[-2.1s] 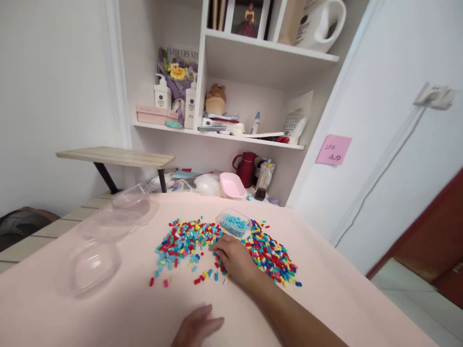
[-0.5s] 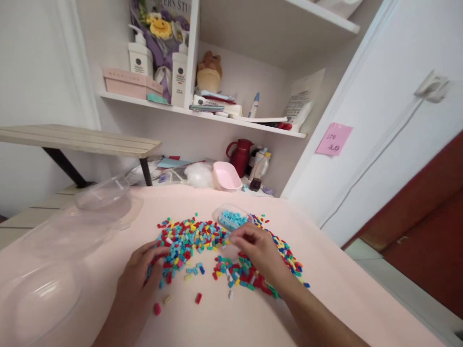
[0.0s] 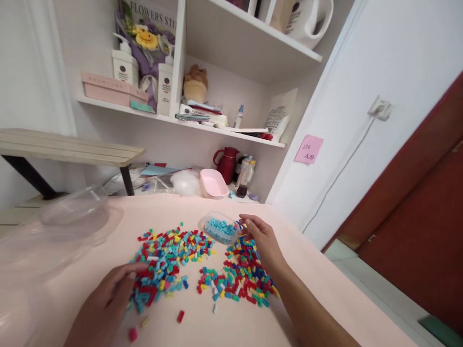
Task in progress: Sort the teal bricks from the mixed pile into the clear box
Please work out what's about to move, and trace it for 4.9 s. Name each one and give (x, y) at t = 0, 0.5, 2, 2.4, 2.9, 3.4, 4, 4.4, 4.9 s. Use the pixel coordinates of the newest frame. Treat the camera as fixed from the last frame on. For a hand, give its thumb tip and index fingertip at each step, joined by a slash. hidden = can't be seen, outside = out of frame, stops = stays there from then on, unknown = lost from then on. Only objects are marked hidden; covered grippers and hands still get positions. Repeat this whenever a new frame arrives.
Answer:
left hand: (141, 268)/(146, 269) (152, 285)/(161, 263) (147, 285)/(156, 265) (156, 296)/(167, 270) (156, 296)/(164, 273) (154, 298)/(164, 272) (153, 301)/(164, 273) (151, 303)/(164, 274) unknown
right hand: (246, 219)/(240, 218) (193, 301)/(174, 285) (213, 260)/(203, 256) (203, 283)/(195, 288) (217, 263)/(207, 265) (226, 254)/(217, 255) (227, 262)/(216, 262) (223, 263)/(214, 264) (240, 225)/(235, 219)

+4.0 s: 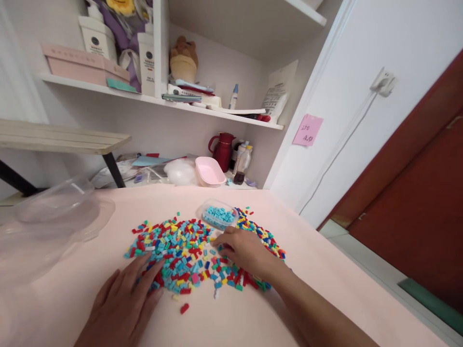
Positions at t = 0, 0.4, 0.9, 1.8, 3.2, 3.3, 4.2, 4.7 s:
right hand: (226, 248)/(215, 249) (221, 250)/(212, 251) (238, 211)/(233, 206) (216, 249)/(209, 253) (207, 278)/(205, 264) (203, 281)/(203, 264) (210, 265)/(203, 272) (216, 265)/(204, 263)

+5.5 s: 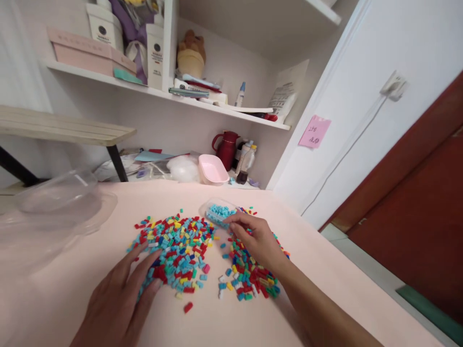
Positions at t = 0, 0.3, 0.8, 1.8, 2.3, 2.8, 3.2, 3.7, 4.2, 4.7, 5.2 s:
right hand: (233, 226)/(224, 226) (218, 261)/(204, 260) (220, 257)/(217, 261) (215, 264)/(207, 267) (240, 214)/(235, 211) (223, 254)/(211, 254) (212, 276)/(200, 277) (241, 217)/(234, 205) (241, 217)/(233, 203) (212, 283)/(199, 283) (239, 219)/(231, 211)

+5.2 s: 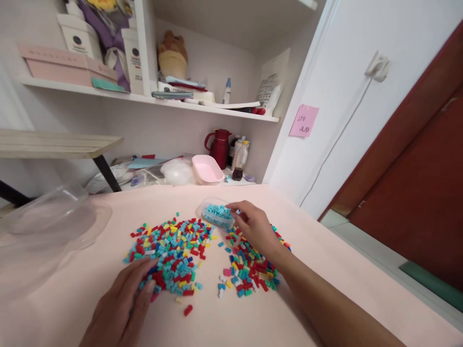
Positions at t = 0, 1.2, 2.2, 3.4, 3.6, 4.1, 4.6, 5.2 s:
left hand: (146, 290)/(152, 263) (143, 285)/(148, 262) (135, 276)/(142, 261) (139, 277)/(140, 259) stops
right hand: (233, 217)/(225, 210) (229, 220)/(224, 217) (205, 277)/(202, 279) (201, 273)/(195, 268) (206, 268)/(200, 265) (206, 264)/(201, 266) (237, 208)/(231, 202) (221, 236)/(217, 241)

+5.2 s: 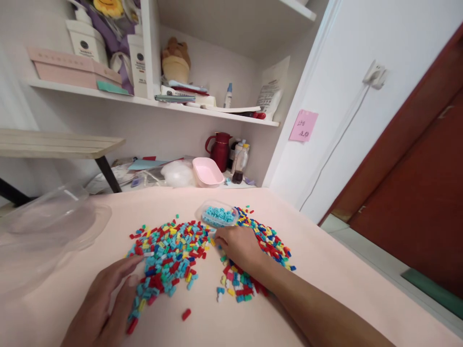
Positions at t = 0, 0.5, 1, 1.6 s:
right hand: (221, 239)/(218, 244) (235, 214)/(229, 207) (204, 279)/(193, 279) (214, 269)/(201, 277)

